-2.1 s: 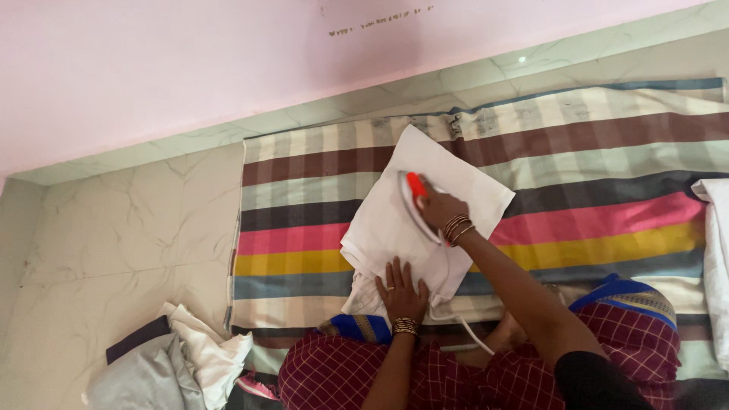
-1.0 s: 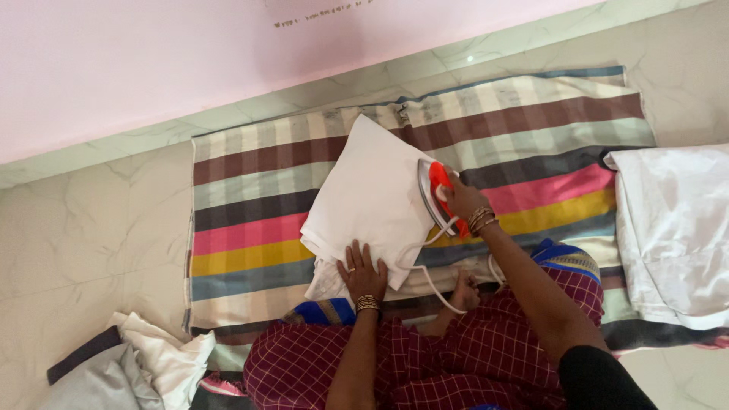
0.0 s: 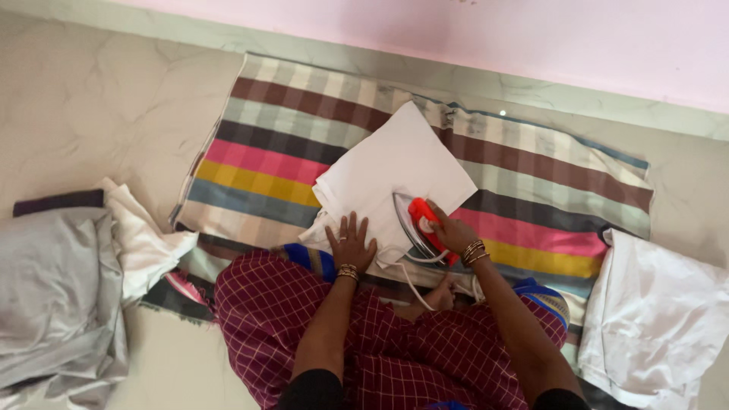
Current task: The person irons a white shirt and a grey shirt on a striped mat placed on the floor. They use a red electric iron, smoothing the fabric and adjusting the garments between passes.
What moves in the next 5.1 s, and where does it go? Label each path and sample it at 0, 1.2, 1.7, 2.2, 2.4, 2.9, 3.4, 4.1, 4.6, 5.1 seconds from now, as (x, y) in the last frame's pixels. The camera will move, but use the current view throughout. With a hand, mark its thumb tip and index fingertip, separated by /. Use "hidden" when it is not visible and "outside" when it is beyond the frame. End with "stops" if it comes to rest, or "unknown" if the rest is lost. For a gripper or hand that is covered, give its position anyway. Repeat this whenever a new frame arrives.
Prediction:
red electric iron: (424, 227) (394, 155) (406, 132) (432, 158) (434, 145) (467, 188) (499, 232) (506, 219) stops
white shirt: (390, 182) (390, 182) (390, 182) (390, 182) (390, 182) (390, 182) (390, 182) (390, 182) (375, 172) (377, 170)
left hand: (373, 242)/(364, 220) (371, 239)/(360, 223) (370, 238)/(359, 223) (367, 235)/(356, 220) (369, 236)/(357, 219) (366, 235)/(354, 218) (366, 242)/(355, 220) (377, 248)/(378, 225) (380, 252)/(385, 231) (389, 242)/(382, 216)
right hand: (430, 226)/(429, 202) (404, 150)/(410, 128) (416, 128)/(425, 110) (438, 161)/(448, 141) (435, 146)/(446, 126) (456, 190)/(468, 171) (474, 241)/(484, 233) (467, 262)/(472, 254) (437, 161)/(456, 155) (416, 120)/(410, 120)

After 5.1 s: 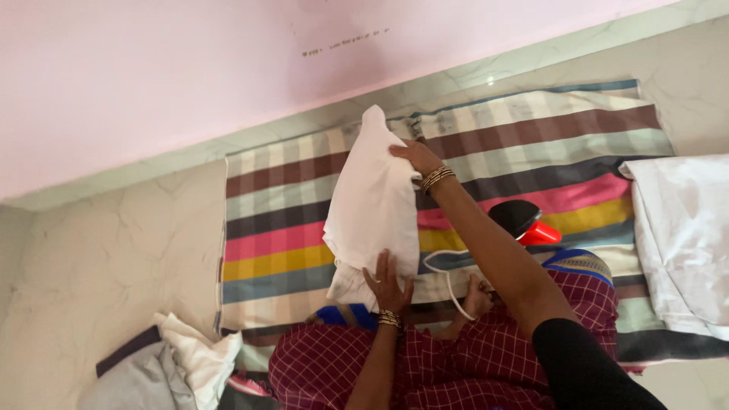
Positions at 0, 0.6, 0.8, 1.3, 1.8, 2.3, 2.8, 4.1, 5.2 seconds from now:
white shirt: (371, 211) (602, 92) outside outside outside stops
grey shirt: (139, 382) (139, 382) (139, 382) (139, 382) (139, 382) (139, 382) outside (294, 211) (403, 202)
left hand: (410, 274)/(393, 252) (524, 152)/(501, 124) outside (701, 199)/(670, 168) (533, 260)/(539, 254) (439, 279)/(438, 267) outside (102, 170)/(19, 169) (302, 183)/(294, 170)
right hand: (390, 151)/(385, 150) (575, 84)/(566, 42) (712, 59)/(710, 26) outside (563, 215)/(582, 201) (445, 258)/(436, 247) (394, 301)/(382, 288) (363, 193)/(361, 179) (418, 167)/(417, 133)

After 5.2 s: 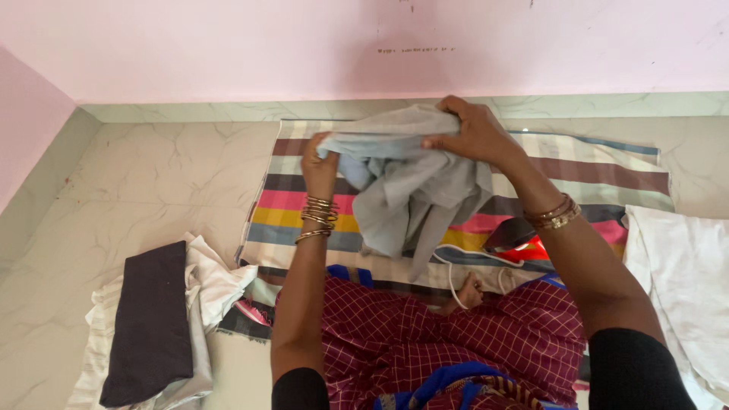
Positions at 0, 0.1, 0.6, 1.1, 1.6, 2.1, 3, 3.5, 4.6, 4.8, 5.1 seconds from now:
red electric iron: (516, 240) (516, 240) (516, 240) (516, 240) (516, 240) (516, 240) (516, 240) (516, 240) (543, 213) (493, 206) (397, 236)
grey shirt: (412, 177) (394, 181) (351, 157) (376, 149) (412, 165) (416, 161) (377, 118) (409, 165) (405, 179) (398, 178) (389, 175)
left hand: (337, 146)/(333, 134) (321, 124)/(317, 115) (256, 70)/(253, 55) (164, 87)/(152, 75) (343, 216)/(325, 219) (405, 243)/(395, 250) (254, 130)/(250, 120) (355, 259)/(354, 253) (380, 277)/(373, 271) (388, 280)/(379, 273) (388, 280)/(371, 276)
right hand: (428, 145)/(434, 120) (433, 164)/(439, 135) (485, 140)/(482, 139) (617, 3)/(614, 16) (431, 217)/(430, 205) (447, 215)/(444, 216) (500, 49)/(501, 47) (551, 109)/(557, 103) (551, 226)/(559, 216) (505, 212)/(512, 196) (392, 232)/(385, 214)

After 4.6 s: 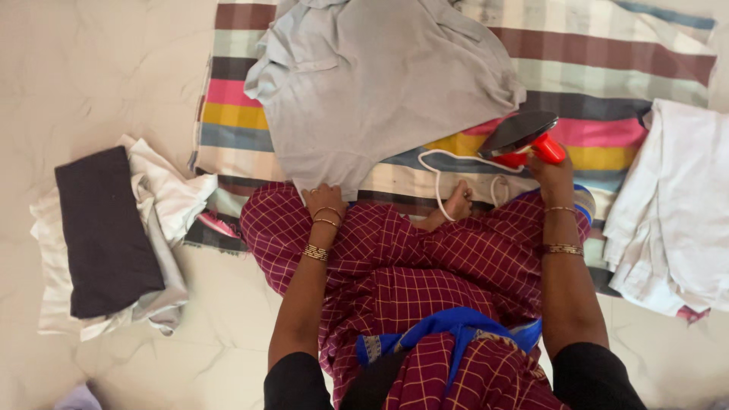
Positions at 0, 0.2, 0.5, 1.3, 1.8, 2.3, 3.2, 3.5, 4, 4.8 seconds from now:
red electric iron: (523, 140) (458, 136) (322, 177) (249, 184) (309, 200) (350, 189) (299, 180) (264, 185) (244, 193) (269, 180)
grey shirt: (376, 85) (367, 83) (356, 79) (352, 76) (363, 72) stops
left hand: (342, 199)/(334, 191) (350, 202)/(341, 194) (350, 203)/(332, 198) (270, 163)/(274, 168) (299, 168)/(279, 162) (317, 201)/(315, 194) (321, 194)/(321, 194) (283, 168)/(279, 179) (282, 154)/(280, 159) (280, 150)/(274, 155)
right hand: (527, 155)/(537, 144) (485, 138)/(496, 119) (358, 155)/(351, 132) (302, 166)/(296, 147) (344, 184)/(339, 164) (353, 175)/(347, 153) (352, 158)/(347, 134) (322, 168)/(314, 148) (329, 187)/(318, 169) (314, 173)/(309, 152)

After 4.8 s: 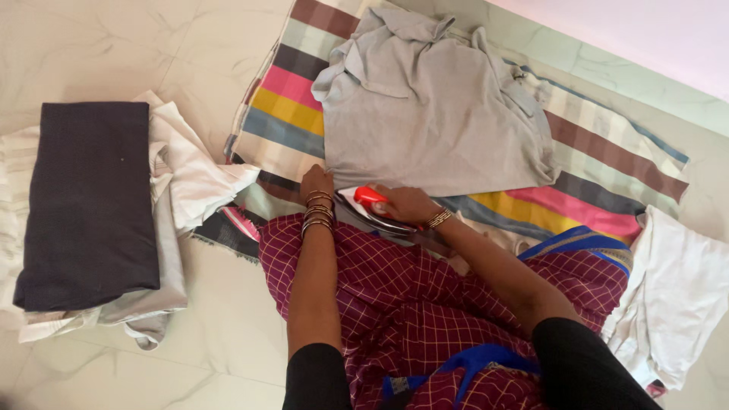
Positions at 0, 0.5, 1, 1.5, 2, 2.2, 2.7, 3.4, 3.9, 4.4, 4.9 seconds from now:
red electric iron: (374, 208) (448, 197) (492, 170) (537, 180) (496, 175) (492, 169) (490, 153) (537, 180) (581, 169) (531, 179) (591, 199)
grey shirt: (433, 112) (433, 112) (422, 127) (412, 129) (404, 128) (404, 128) (404, 128) (421, 123) (431, 134) (454, 131) (454, 131)
left hand: (331, 170)/(321, 174) (332, 174)/(325, 169) (391, 206)/(386, 202) (379, 220)/(374, 214) (397, 174)/(385, 150) (390, 171)/(380, 144) (387, 163)/(376, 138) (403, 193)/(396, 177) (382, 224)/(376, 219) (441, 208)/(447, 186) (437, 217)/(441, 198)
right hand: (378, 205)/(373, 182) (450, 190)/(455, 167) (491, 157)/(502, 139) (540, 172)/(552, 162) (493, 165)/(502, 143) (490, 161)/(502, 140) (495, 145)/(507, 124) (542, 172)/(556, 159) (585, 174)/(607, 167) (524, 178)/(538, 155) (583, 182)/(600, 168)

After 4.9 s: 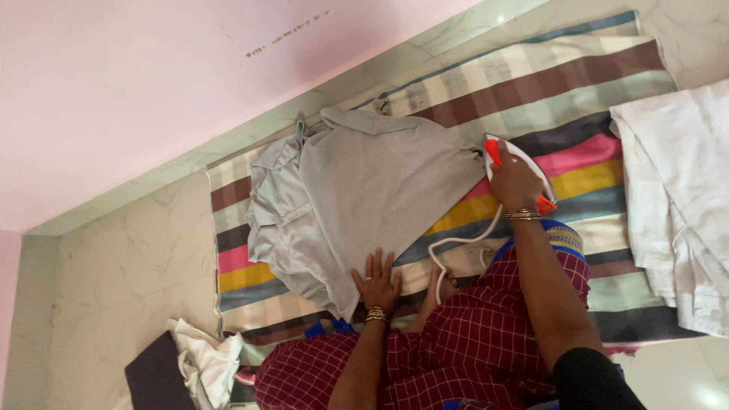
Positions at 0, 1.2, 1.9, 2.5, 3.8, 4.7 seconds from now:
red electric iron: (513, 173) (403, 181) (399, 205) (404, 199) (331, 250) (330, 251)
grey shirt: (359, 205) (359, 205) (359, 205) (349, 196) (322, 208) (316, 219)
left hand: (397, 273)/(389, 254) (392, 273)/(389, 256) (390, 271)/(388, 260) (290, 274)/(287, 283) (275, 251)/(279, 254) (320, 299)/(306, 271)
right hand: (491, 165)/(498, 141) (397, 175)/(395, 151) (395, 192)/(391, 170) (400, 187)/(394, 165) (333, 243)/(318, 228) (329, 242)/(316, 226)

